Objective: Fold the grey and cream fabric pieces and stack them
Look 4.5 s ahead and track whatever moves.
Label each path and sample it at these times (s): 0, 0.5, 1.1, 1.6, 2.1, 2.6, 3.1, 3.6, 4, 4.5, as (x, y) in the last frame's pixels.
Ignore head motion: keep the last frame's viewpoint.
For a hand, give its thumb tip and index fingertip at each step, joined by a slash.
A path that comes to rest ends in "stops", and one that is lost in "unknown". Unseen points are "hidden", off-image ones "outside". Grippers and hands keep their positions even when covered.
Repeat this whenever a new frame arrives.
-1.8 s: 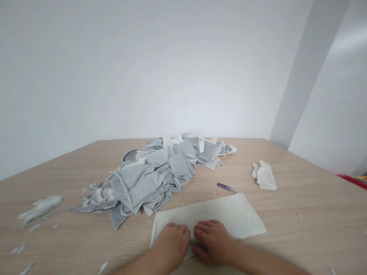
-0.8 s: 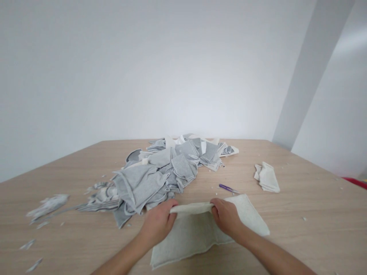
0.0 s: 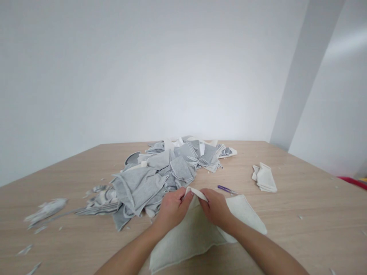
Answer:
cream fabric piece: (201, 231) (202, 230) (213, 207) (207, 193) (205, 195) (207, 172) (209, 167) (210, 208) (213, 239) (211, 242)
left hand: (191, 192)/(188, 202) (195, 197)/(196, 197) (183, 208)/(186, 207) (168, 177)/(170, 175) (162, 168)/(161, 163) (167, 135)/(168, 134) (168, 150)/(169, 147) (167, 196)/(171, 199) (155, 267)/(169, 272) (172, 232)/(177, 236)
right hand: (201, 198)/(198, 197) (197, 190)/(198, 197) (233, 165)/(230, 174) (241, 161)/(236, 168) (245, 153)/(239, 160) (246, 121)/(244, 133) (253, 140)/(248, 150) (250, 181)/(251, 193) (264, 253)/(283, 265) (242, 234)/(251, 247)

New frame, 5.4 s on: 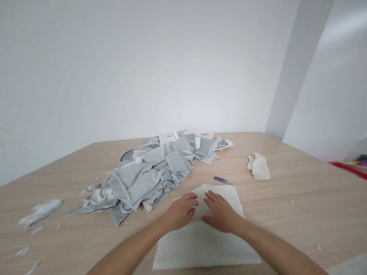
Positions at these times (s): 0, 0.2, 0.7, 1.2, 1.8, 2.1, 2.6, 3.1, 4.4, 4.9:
left hand: (193, 211)/(199, 209) (196, 215)/(200, 208) (194, 206)/(195, 209) (177, 188)/(179, 186) (180, 191)/(178, 192) (189, 201)/(192, 198) (188, 204)/(191, 199) (187, 203)/(189, 201) (189, 205)/(189, 202) (190, 201)/(190, 201)
right hand: (203, 220)/(203, 202) (201, 220)/(201, 203) (200, 220)/(202, 203) (201, 220)/(202, 202) (201, 219)/(202, 202) (201, 220)/(202, 202) (201, 219)/(201, 202) (201, 220)/(201, 202) (202, 218)/(201, 203) (213, 189)/(214, 193)

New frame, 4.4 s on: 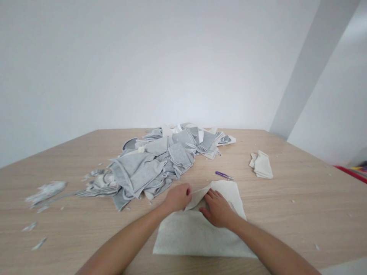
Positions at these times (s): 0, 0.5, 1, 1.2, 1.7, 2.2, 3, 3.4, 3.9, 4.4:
purple thread snips: (224, 176) (224, 176) (222, 171) (223, 173) (224, 170) (210, 170) (197, 183) (196, 186) (199, 180) (198, 186)
left hand: (190, 196)/(190, 193) (192, 192)/(191, 192) (199, 200)/(201, 191) (199, 201)/(202, 191) (199, 203)/(203, 191) (198, 207)/(202, 205) (196, 192)/(197, 195) (194, 190)/(194, 197) (190, 186)/(189, 177) (194, 185)/(197, 185)
right hand: (202, 209)/(202, 195) (215, 183)/(216, 186) (223, 174)/(226, 175) (224, 175)/(227, 173) (224, 172)/(227, 170) (211, 174)/(211, 170) (198, 188)/(196, 184) (197, 195)/(192, 185) (203, 187)/(194, 181) (201, 191)/(193, 188)

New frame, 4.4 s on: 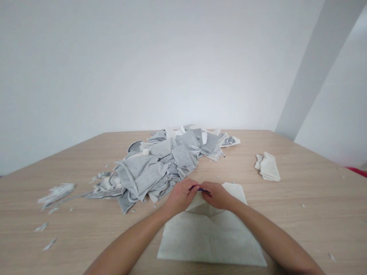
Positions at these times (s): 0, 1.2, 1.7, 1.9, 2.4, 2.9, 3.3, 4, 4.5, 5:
purple thread snips: (202, 189) (201, 191) (195, 187) (192, 184) (191, 181) (191, 181) (191, 183) (190, 179) (189, 182) (189, 182)
left hand: (198, 188)/(201, 188) (203, 197)/(205, 191) (197, 191)/(200, 191) (196, 188)/(198, 184) (193, 185)/(196, 180) (193, 185)/(196, 181) (193, 185)/(196, 183) (191, 181)/(192, 182) (194, 184)/(193, 188) (194, 183)/(193, 187)
right hand: (205, 194)/(197, 191) (206, 189)/(202, 188) (207, 187)/(203, 182) (207, 186)/(201, 182) (205, 183)/(200, 182) (203, 183)/(200, 184) (203, 184)/(199, 185) (200, 187)/(196, 187) stops

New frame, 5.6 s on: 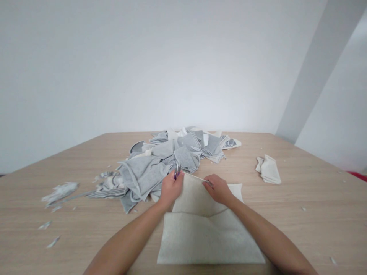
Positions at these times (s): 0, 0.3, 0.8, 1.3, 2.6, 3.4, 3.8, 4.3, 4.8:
cream fabric piece: (206, 221) (199, 215) (194, 209) (194, 210) (198, 215) stops
purple thread snips: (177, 172) (169, 170) (163, 168) (164, 170) (204, 179) (203, 182) (198, 177) (199, 180) (200, 180)
left hand: (183, 173)/(181, 179) (175, 169)/(173, 176) (168, 168)/(168, 175) (169, 170)/(169, 175) (208, 182)/(208, 178) (205, 185)/(205, 184) (201, 179)/(201, 182) (203, 180)/(203, 183) (204, 181)/(203, 184)
right hand: (205, 183)/(204, 183) (210, 182)/(209, 182) (218, 180)/(216, 179) (221, 177)/(222, 182) (207, 184)/(205, 183) (206, 185)/(202, 186) stops

